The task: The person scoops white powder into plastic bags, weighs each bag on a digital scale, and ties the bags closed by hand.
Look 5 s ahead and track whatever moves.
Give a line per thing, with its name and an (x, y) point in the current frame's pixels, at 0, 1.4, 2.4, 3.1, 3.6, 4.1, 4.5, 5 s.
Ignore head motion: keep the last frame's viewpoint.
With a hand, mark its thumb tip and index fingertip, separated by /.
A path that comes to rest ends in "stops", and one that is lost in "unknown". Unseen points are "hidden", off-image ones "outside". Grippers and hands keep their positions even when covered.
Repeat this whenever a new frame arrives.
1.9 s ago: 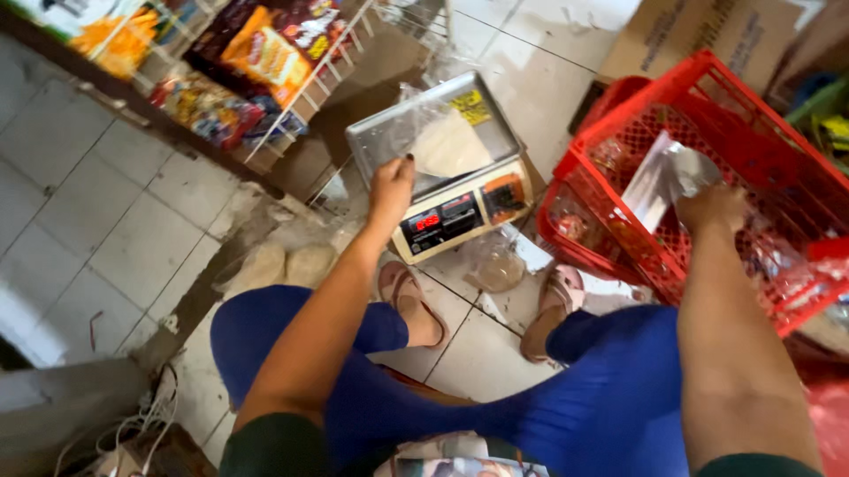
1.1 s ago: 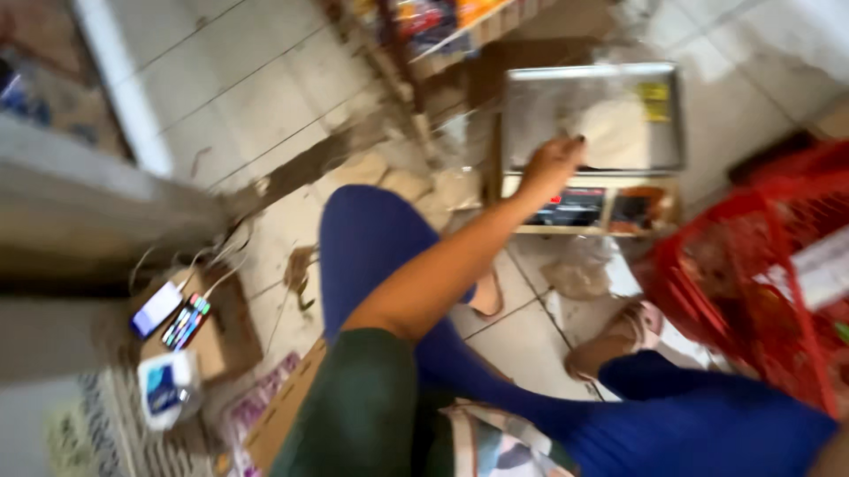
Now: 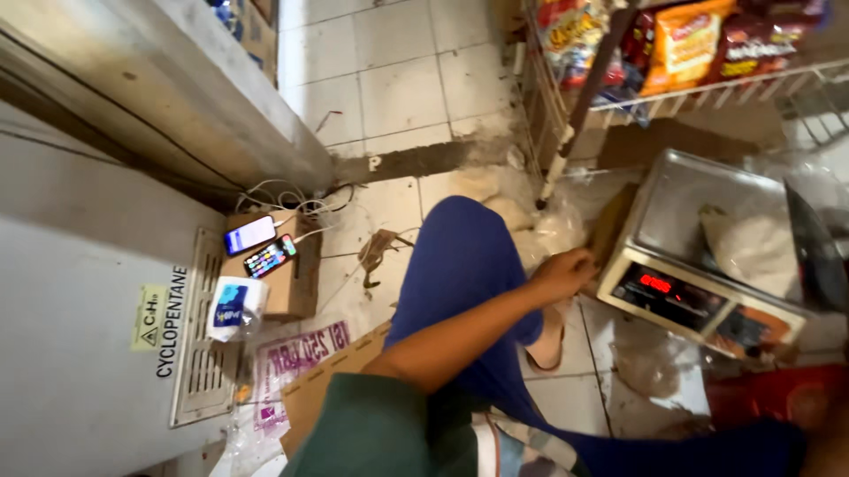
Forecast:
metal scoop: hidden outside outside outside outside outside (758, 314) (674, 357)
small clear bag of white powder: (472, 183) (472, 183) (472, 183) (472, 183) (472, 183) (505, 172) (588, 258) (604, 326)
left hand: (594, 269)/(592, 262) (648, 359)/(650, 358) (553, 337)/(592, 347) (474, 173)/(463, 153) (474, 137)/(471, 131) (490, 145)/(491, 150) (589, 204)/(581, 216) (660, 296)/(663, 314)

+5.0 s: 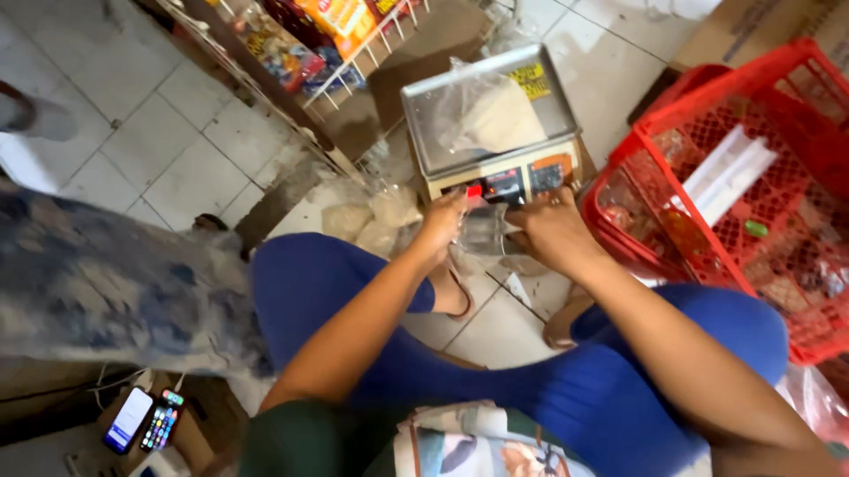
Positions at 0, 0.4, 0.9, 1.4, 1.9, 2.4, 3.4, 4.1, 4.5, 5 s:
metal scoop: (488, 231) (516, 229) (517, 244) (518, 254) (503, 271) (499, 262) (583, 188) (594, 175) (588, 167) (558, 140)
small clear bag of white powder: (459, 241) (473, 226) (484, 264) (492, 260) (481, 269) (477, 257) (494, 260) stops
left hand: (463, 191)/(477, 202) (506, 207)/(508, 220) (518, 256)/(524, 262) (518, 273)/(514, 277) (510, 283)/(507, 287) (464, 244)/(468, 250) (483, 223)/(487, 230) (487, 231)/(480, 234) (448, 159)/(454, 164) (477, 104)/(480, 116)
right hand: (519, 235)/(515, 224) (516, 246)/(514, 241) (523, 272)/(525, 268) (530, 272)/(534, 271) (503, 263)/(510, 270) (506, 246)/(509, 254) (617, 164)/(611, 182) (642, 156)/(629, 168) (636, 148)/(623, 161) (600, 112)/(587, 124)

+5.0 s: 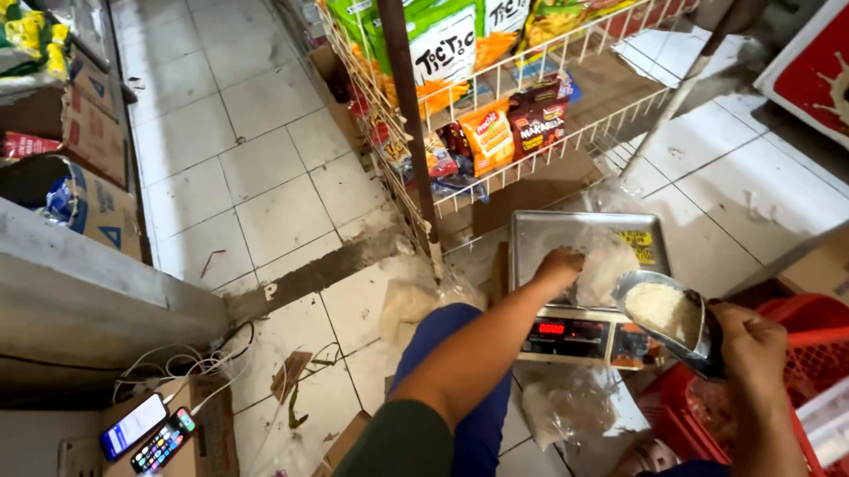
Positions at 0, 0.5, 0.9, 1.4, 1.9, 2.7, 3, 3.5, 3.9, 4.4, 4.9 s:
metal scoop: (670, 318) (675, 308) (684, 308) (685, 313) (690, 317) (686, 301) (677, 270) (672, 289) (651, 282) (711, 315) (773, 350)
large clear bag of white powder: (605, 265) (601, 270) (591, 272) (592, 276) (595, 271) (587, 274) (590, 280) (591, 277) (597, 279) (601, 267) (605, 263)
left hand: (585, 255)/(584, 266) (594, 231)/(595, 249) (592, 227)/(590, 249) (591, 241)/(582, 252) (587, 239)/(581, 245) (585, 236)/(583, 237) (580, 238)/(573, 247) (587, 256)/(566, 257) (592, 253)/(590, 258) (604, 218)/(605, 232) (597, 219)/(588, 245)
right hand: (721, 309)/(704, 314) (724, 299)/(712, 307) (733, 301)/(720, 307) (733, 309)/(720, 314) (735, 313)/(724, 318) (739, 291)/(738, 325) (724, 257)/(724, 272) (711, 276)/(710, 290) (687, 270)/(696, 289) (628, 226)/(640, 225) (830, 350)/(821, 365)

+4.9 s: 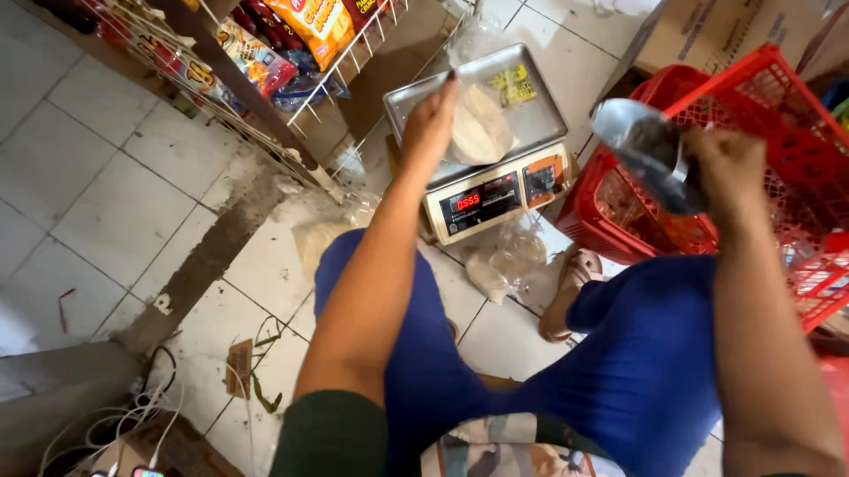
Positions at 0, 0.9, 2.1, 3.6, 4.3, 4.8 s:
metal scoop: (646, 152) (577, 229) (513, 120) (575, 118) (524, 88) (585, 166)
left hand: (451, 82)/(454, 115) (490, 222)/(480, 238) (423, 101)/(437, 115) (478, 218)/(470, 218) (493, 233)/(485, 238) (502, 249)/(479, 249)
right hand: (691, 133)/(686, 150) (607, 216)/(615, 223) (539, 105)/(541, 124) (608, 108)/(620, 118) (545, 74)/(563, 76) (617, 151)/(612, 164)

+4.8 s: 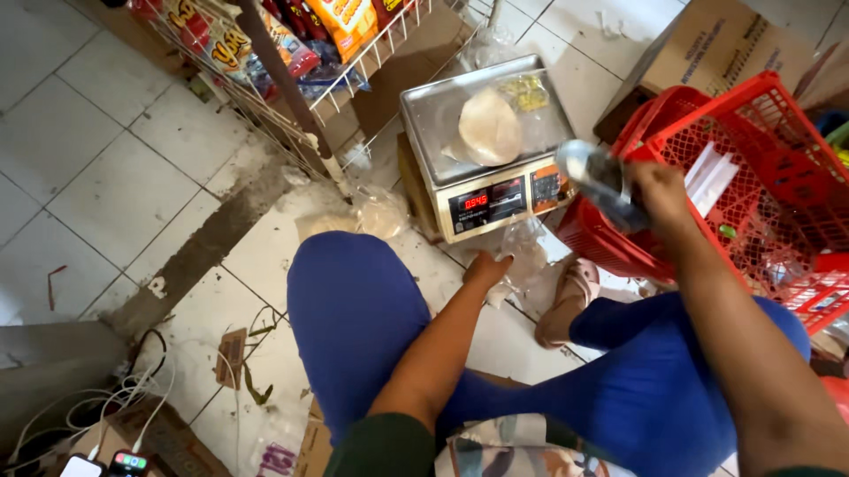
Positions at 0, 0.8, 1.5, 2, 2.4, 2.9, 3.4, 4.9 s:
metal scoop: (601, 183) (555, 222) (520, 251) hidden hidden hidden hidden hidden
large clear bag of white powder: (490, 127) (490, 127) (479, 124) (563, 252) (579, 285) (558, 281) (539, 284) (755, 425)
small clear bag of white powder: (501, 285) (501, 288) (498, 280) (531, 318) hidden hidden hidden hidden
left hand: (511, 259)/(488, 258) (492, 254)/(498, 260) (496, 239)/(486, 240) (586, 231)/(551, 170) (559, 248)/(568, 224) (544, 243)/(551, 224) (579, 256)/(580, 245) (774, 443)/(799, 455)
right hand: (634, 170)/(628, 182) (507, 270)/(505, 269) (502, 108)/(497, 110) (557, 183)/(548, 179) (621, 251)/(615, 238) (610, 247)/(611, 213) (670, 279)/(665, 258) (639, 338)/(628, 330)

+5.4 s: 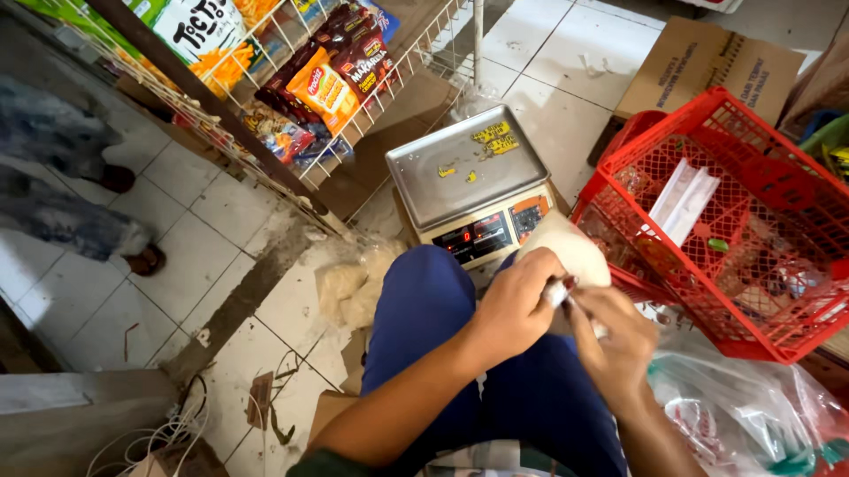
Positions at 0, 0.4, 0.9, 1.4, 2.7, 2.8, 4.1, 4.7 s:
large clear bag of white powder: (564, 258) (561, 269) (571, 329) (579, 327) (569, 322) (570, 319) (604, 403) (660, 329)
left hand: (560, 290)/(560, 279) (576, 295)/(581, 272) (572, 306)/(576, 293) (599, 279)/(599, 273) (577, 272)/(575, 272) (579, 267)/(576, 269) (582, 384)/(595, 370) (608, 314)/(623, 274)
right hand: (574, 308)/(575, 292) (575, 312)/(590, 292) (590, 302)/(594, 292) (615, 307)/(619, 290) (593, 285)/(597, 276) (590, 289)/(595, 281) (641, 357)/(625, 386) (748, 305)/(731, 331)

